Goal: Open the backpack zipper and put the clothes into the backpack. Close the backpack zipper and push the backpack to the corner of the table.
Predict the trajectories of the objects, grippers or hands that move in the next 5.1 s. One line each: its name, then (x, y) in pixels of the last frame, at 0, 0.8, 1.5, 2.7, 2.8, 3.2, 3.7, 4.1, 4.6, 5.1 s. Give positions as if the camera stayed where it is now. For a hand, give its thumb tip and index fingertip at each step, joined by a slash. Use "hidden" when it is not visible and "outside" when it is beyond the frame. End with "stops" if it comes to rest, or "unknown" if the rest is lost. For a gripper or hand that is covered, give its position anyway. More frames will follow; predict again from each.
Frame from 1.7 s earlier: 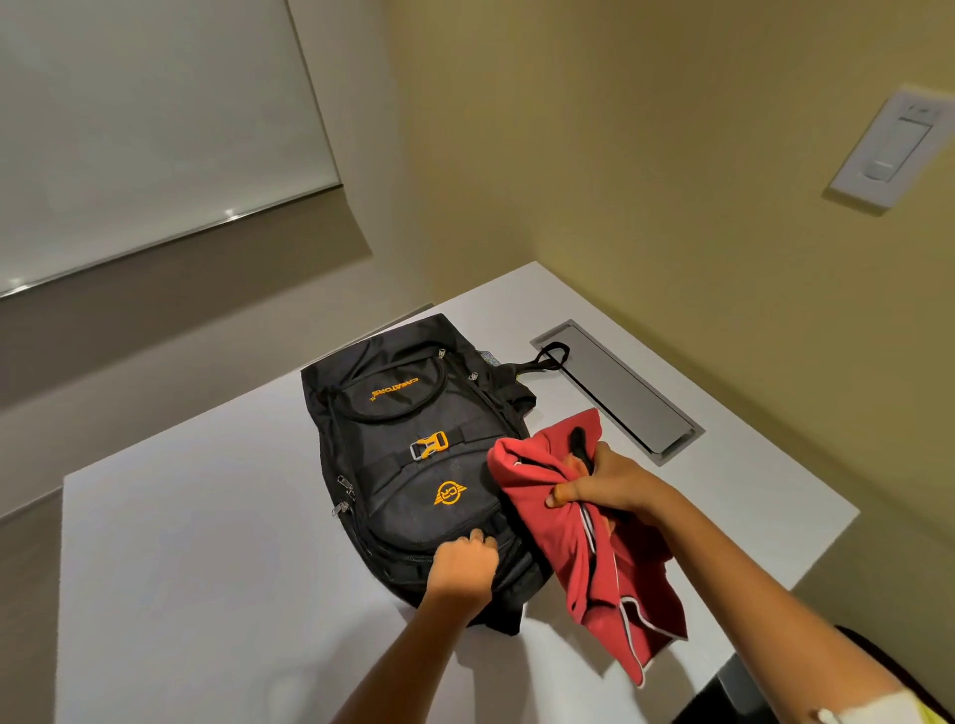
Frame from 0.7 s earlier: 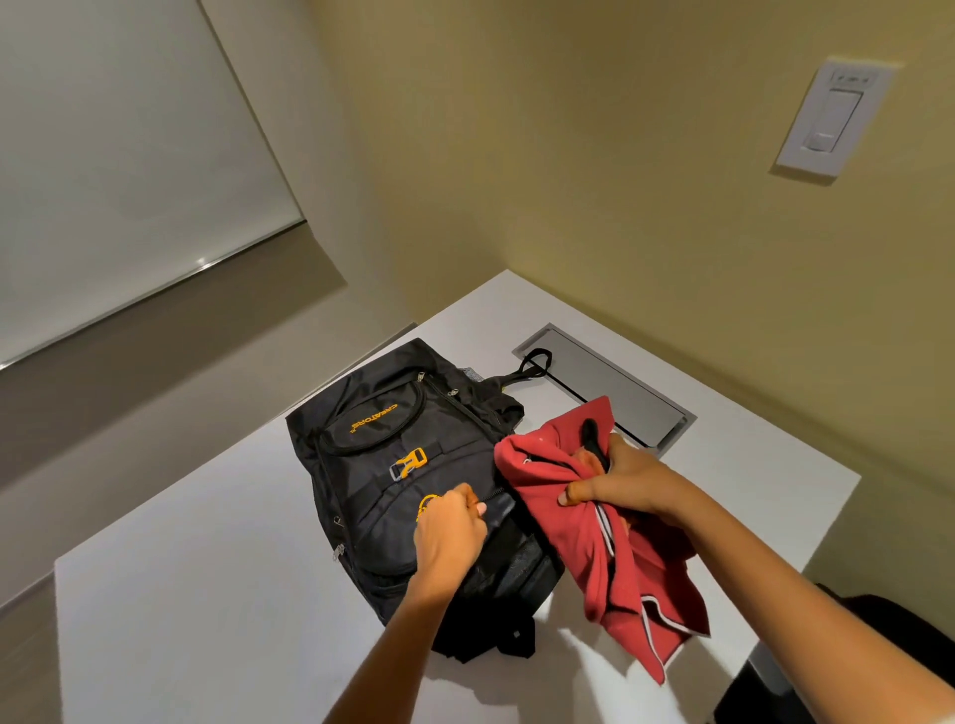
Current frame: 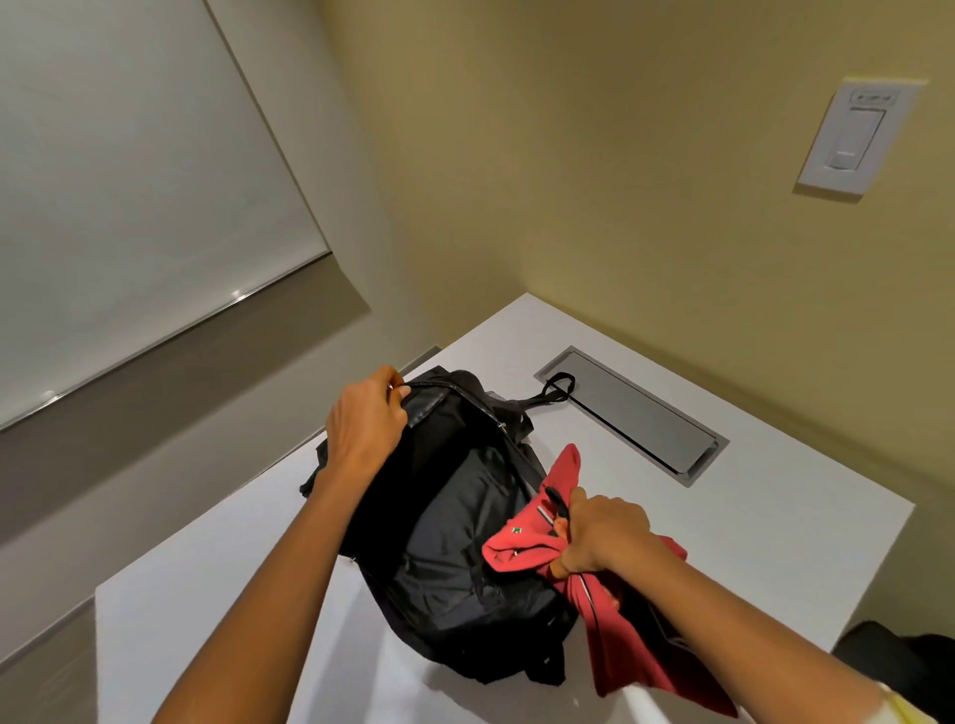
black backpack with yellow logo: (443, 522) (397, 458) (393, 449) (401, 446) (399, 447) (410, 457) (425, 486) (439, 510) stops
red and orange clothes bundle: (597, 582) (387, 460) (389, 446) (386, 448) (383, 451) (388, 451) (388, 493) (409, 584) (409, 584) hidden
left hand: (398, 382)/(397, 387) (347, 304)/(348, 304) (347, 306)/(349, 305) (332, 297)/(336, 297) (332, 296)/(335, 296) (347, 311)/(350, 309) (384, 347)/(384, 345) (444, 409)/(442, 407) (428, 547)/(438, 525) (347, 598)/(353, 580)
right hand: (541, 572)/(574, 508) (383, 460)/(417, 440) (444, 426)/(448, 426) (428, 467)/(428, 433) (408, 470)/(413, 441) (387, 511)/(403, 463) (442, 487)/(472, 438) (508, 460)/(510, 433) (427, 482)/(415, 470) (427, 511)/(394, 479)

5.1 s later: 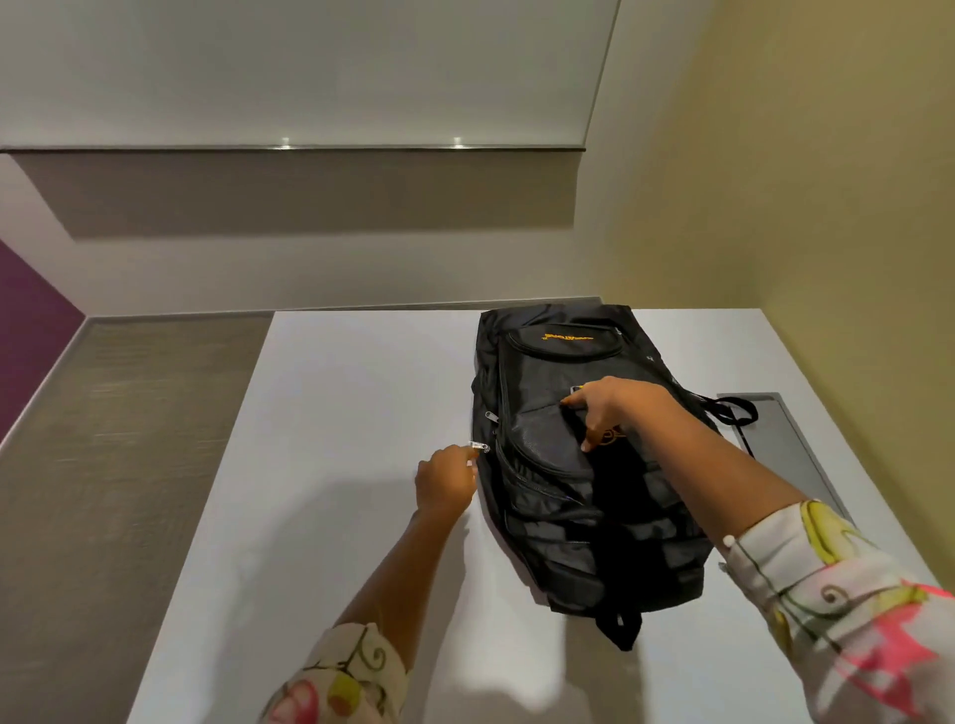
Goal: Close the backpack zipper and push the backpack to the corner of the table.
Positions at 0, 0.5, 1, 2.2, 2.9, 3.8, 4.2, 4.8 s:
black backpack with yellow logo: (585, 455) (584, 451) (582, 451) (591, 453) (594, 449) (603, 460) (610, 466) (621, 467)
left hand: (465, 464)/(473, 454) (483, 454)/(479, 445) (466, 469)/(468, 463) (498, 564)/(504, 566) (507, 543)/(508, 554) (649, 596)/(646, 580) (642, 563)/(636, 555) (716, 543)/(706, 526)
right hand: (587, 452)/(565, 401) (578, 472)/(561, 420) (577, 478)/(560, 422) (505, 555)/(511, 561) (519, 558)/(517, 556) (682, 582)/(680, 591) (725, 564)/(723, 572) (742, 548)/(737, 550)

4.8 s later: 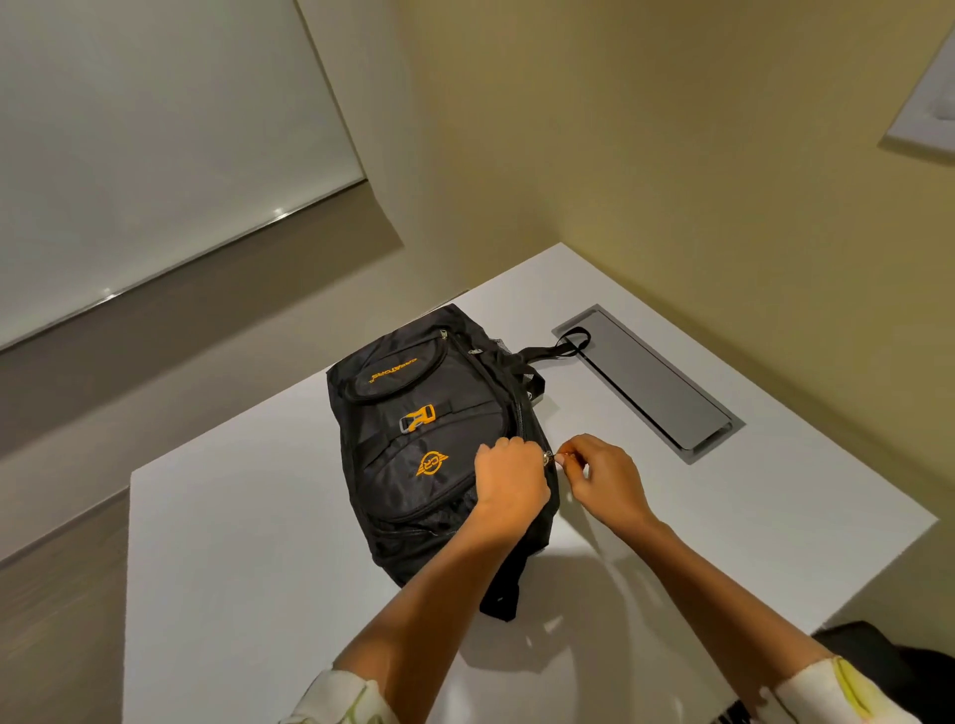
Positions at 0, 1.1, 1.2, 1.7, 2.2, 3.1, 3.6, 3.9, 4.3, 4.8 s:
black backpack with yellow logo: (440, 448) (442, 452) (442, 450) (449, 456) (454, 459) (463, 451) (535, 418) (599, 383) (656, 376) (660, 390)
left hand: (535, 466)/(527, 456) (533, 456)/(517, 459) (524, 443)/(510, 451) (360, 419)/(361, 428) (354, 428)/(347, 448) (364, 427)/(354, 440) (423, 396)/(421, 411) (496, 364)/(495, 374) (567, 352)/(563, 365) (585, 362)/(577, 366)
right hand: (561, 457)/(561, 461) (551, 380)/(555, 387) (551, 373)/(554, 376) (471, 365)/(490, 364) (467, 372)/(491, 360) (487, 352)/(490, 356) (548, 293)/(550, 302) (619, 245)/(621, 246) (694, 251)/(690, 253) (703, 282)/(703, 283)

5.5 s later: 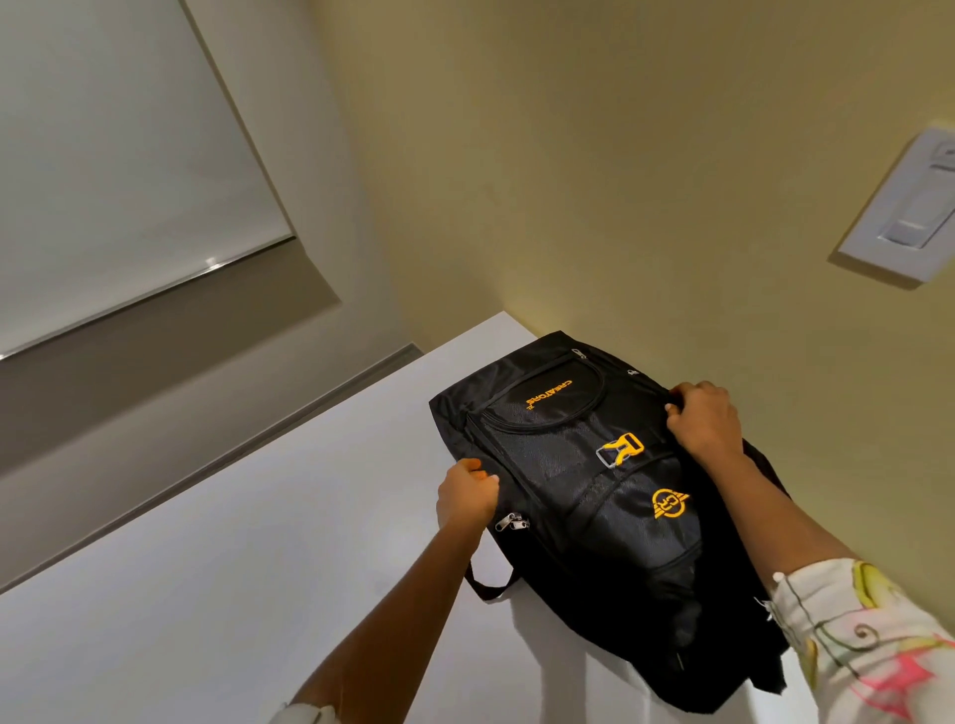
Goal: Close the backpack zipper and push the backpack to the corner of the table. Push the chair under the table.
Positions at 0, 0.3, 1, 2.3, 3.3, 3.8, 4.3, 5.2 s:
left hand: (491, 477)/(475, 463) (517, 502)/(497, 477) outside/(558, 650) unknown
right hand: (673, 410)/(682, 400) (686, 449)/(695, 431) outside/(889, 700) unknown

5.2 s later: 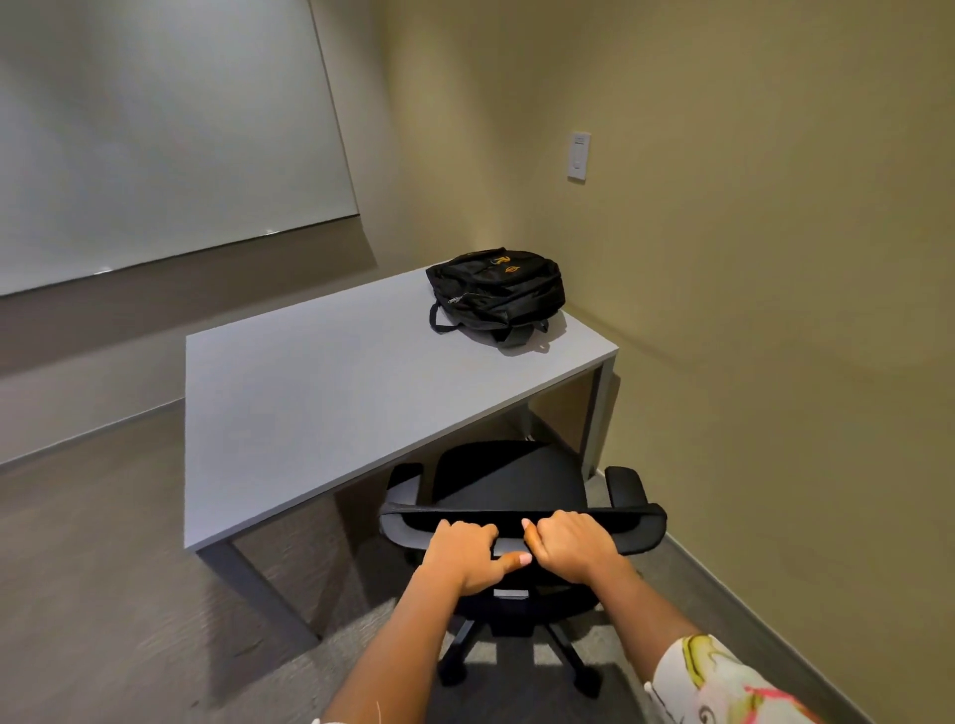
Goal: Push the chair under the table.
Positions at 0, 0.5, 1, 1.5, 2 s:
black office chair: (516, 537) (453, 518) (424, 491) (399, 463) (384, 455)
left hand: (527, 555)/(483, 552) (474, 512)/(443, 510) (445, 466)/(419, 471) (405, 434)/(387, 441) (391, 429)/(372, 437)
right hand: (521, 523)/(551, 555) (470, 484)/(501, 505) (441, 447)/(469, 461) (403, 420)/(426, 434) (388, 414)/(413, 427)

